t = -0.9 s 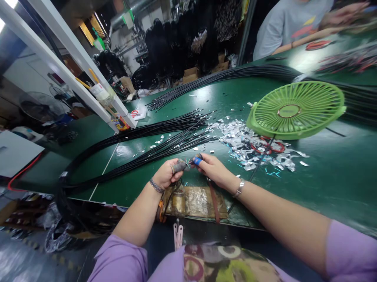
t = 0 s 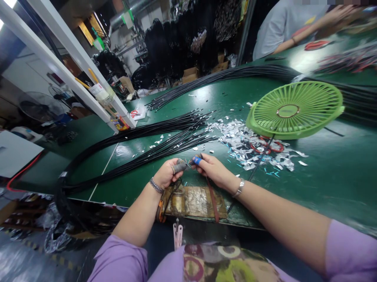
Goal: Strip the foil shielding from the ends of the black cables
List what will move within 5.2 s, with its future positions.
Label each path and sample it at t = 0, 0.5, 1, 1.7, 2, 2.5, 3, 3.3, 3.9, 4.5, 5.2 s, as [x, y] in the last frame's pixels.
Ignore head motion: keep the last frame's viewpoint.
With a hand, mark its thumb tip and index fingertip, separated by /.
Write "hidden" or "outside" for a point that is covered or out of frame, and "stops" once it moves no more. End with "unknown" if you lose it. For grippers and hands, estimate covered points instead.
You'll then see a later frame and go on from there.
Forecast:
small black snips with red strap: [203, 161] [201, 160] [203, 159] [204, 160] [204, 161] [204, 161] [204, 161] [204, 161] [203, 160] [203, 161] [197, 175]
right hand: [189, 159]/[194, 165] [188, 163]/[192, 167] [190, 159]/[194, 165] [190, 164]/[193, 165] [190, 165]/[194, 165] [189, 165]/[193, 164] [190, 168]/[194, 165] [191, 167]/[194, 165] [190, 166]/[193, 167] [190, 166]/[193, 166] [192, 174]/[195, 176]

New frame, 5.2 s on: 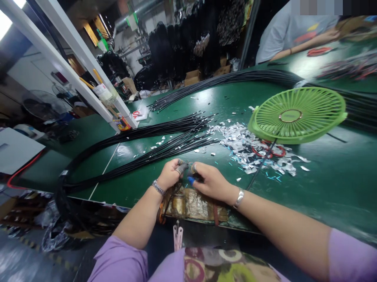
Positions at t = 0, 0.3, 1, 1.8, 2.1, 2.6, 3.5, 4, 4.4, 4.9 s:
small black snips with red strap: [199, 177] [206, 163] [202, 163] [203, 163] [209, 160] [203, 167] [211, 160] [207, 173] [204, 168] [205, 161]
black cable: [182, 172] [184, 173] [184, 172] [183, 171] [178, 181] [182, 180] [178, 184] [178, 185] [179, 185] [169, 192]
left hand: [192, 165]/[185, 169] [194, 169]/[188, 172] [196, 174]/[190, 177] [191, 171]/[187, 175] [193, 174]/[185, 177] [196, 181]/[188, 183] [192, 177]/[186, 179] [191, 178]/[185, 179] [192, 179]/[185, 180] [177, 183]/[173, 184]
right hand: [193, 176]/[196, 178] [192, 164]/[194, 164] [190, 166]/[198, 171] [190, 166]/[198, 169] [194, 169]/[197, 165] [191, 172]/[196, 169] [194, 165]/[196, 164] [202, 175]/[190, 175] [192, 174]/[190, 167] [192, 164]/[196, 167]

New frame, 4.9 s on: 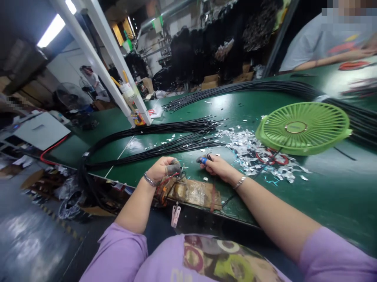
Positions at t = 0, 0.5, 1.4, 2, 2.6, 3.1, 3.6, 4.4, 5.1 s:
small black snips with red strap: [209, 158] [197, 187] [185, 218] [185, 218] [188, 217] [192, 222] [199, 168] [210, 155] [209, 157]
black cable: [174, 176] [147, 233] [163, 230] [168, 229] [167, 235] [157, 227] [137, 218] hidden hidden
left hand: [182, 169]/[178, 172] [154, 231]/[157, 233] [168, 227]/[168, 228] [172, 227]/[172, 228] [170, 233]/[171, 234] [163, 224]/[161, 229] [142, 209]/[141, 209] [185, 153]/[189, 148] [192, 151]/[190, 147]
right hand: [197, 159]/[200, 162] [185, 192]/[198, 197] [174, 205]/[182, 218] [175, 203]/[180, 218] [181, 202]/[183, 217] [180, 226]/[187, 235] [196, 172]/[190, 172] [212, 157]/[207, 155] [210, 157]/[206, 154]

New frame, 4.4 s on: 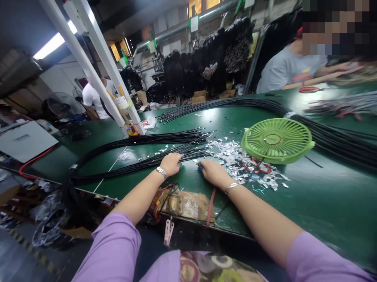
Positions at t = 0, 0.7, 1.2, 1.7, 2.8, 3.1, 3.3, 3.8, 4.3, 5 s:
small black snips with red strap: [201, 166] [201, 168] [199, 171] [205, 166] [204, 165] [202, 165] [197, 171] stops
black cable: [186, 158] [186, 159] [174, 176] [194, 169] [184, 165] [179, 162] stops
left hand: [177, 165]/[181, 159] [184, 162]/[183, 158] [165, 183]/[164, 181] [196, 174]/[195, 175] [195, 166]/[190, 171] [190, 162]/[185, 168] [189, 162]/[184, 167] [185, 166]/[184, 169] [186, 166]/[184, 170] [192, 165]/[184, 170]
right hand: [203, 168]/[199, 166] [201, 168]/[198, 165] [188, 177]/[193, 174] [190, 166]/[200, 173] [188, 167]/[192, 171] [195, 160]/[193, 166] [189, 170]/[192, 175] [188, 169]/[193, 176] [188, 169]/[194, 176] [191, 172]/[190, 177]

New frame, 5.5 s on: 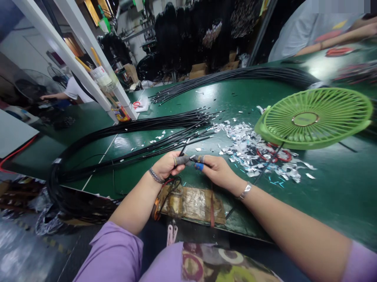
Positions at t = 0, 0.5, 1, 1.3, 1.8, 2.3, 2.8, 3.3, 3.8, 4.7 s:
small black snips with red strap: [200, 161] [209, 155] [207, 157] [207, 161] [209, 157] [210, 160] [214, 151] [220, 149] [211, 157] [209, 158]
black cable: [180, 155] [181, 155] [188, 159] [186, 157] [183, 155] [188, 160] [184, 154] [185, 157] [192, 166] [189, 159]
left hand: [194, 156]/[187, 163] [194, 157]/[189, 163] [201, 165]/[191, 168] [196, 161]/[190, 164] [197, 160]/[188, 162] [200, 168]/[193, 168] [194, 158]/[188, 161] [194, 160]/[188, 164] [192, 170]/[196, 169] [195, 164]/[189, 167]
right hand: [192, 165]/[193, 169] [198, 159]/[194, 156] [197, 159]/[201, 162] [202, 165]/[207, 167] [199, 160]/[198, 160] [199, 162]/[203, 168] [202, 153]/[199, 150] [203, 145]/[208, 153] [206, 159]/[212, 163] [194, 160]/[201, 162]

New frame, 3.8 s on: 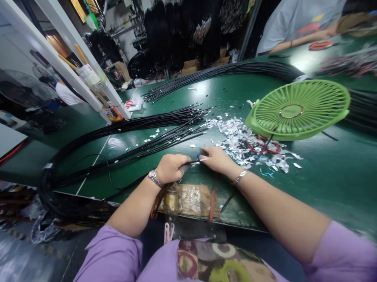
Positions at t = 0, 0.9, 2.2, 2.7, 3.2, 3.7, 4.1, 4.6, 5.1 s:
small black snips with red strap: [204, 153] [202, 154] [204, 152] [206, 154] [206, 150] [203, 159] [206, 147] [197, 159] [196, 160]
black cable: [187, 163] [183, 157] [183, 156] [186, 164] [181, 156] [184, 163] [181, 158] stops
left hand: [186, 167]/[190, 166] [189, 161]/[184, 164] [189, 159]/[184, 162] [188, 168]/[187, 167] [187, 159]/[183, 160] [192, 170]/[186, 173] [185, 160]/[181, 164] stops
right hand: [200, 155]/[206, 159] [188, 157]/[194, 159] [194, 161]/[198, 160] [194, 164]/[202, 165] [192, 152]/[193, 156] [194, 168]/[196, 167] [197, 147]/[193, 151] [195, 161]/[196, 158] [193, 163]/[195, 161]

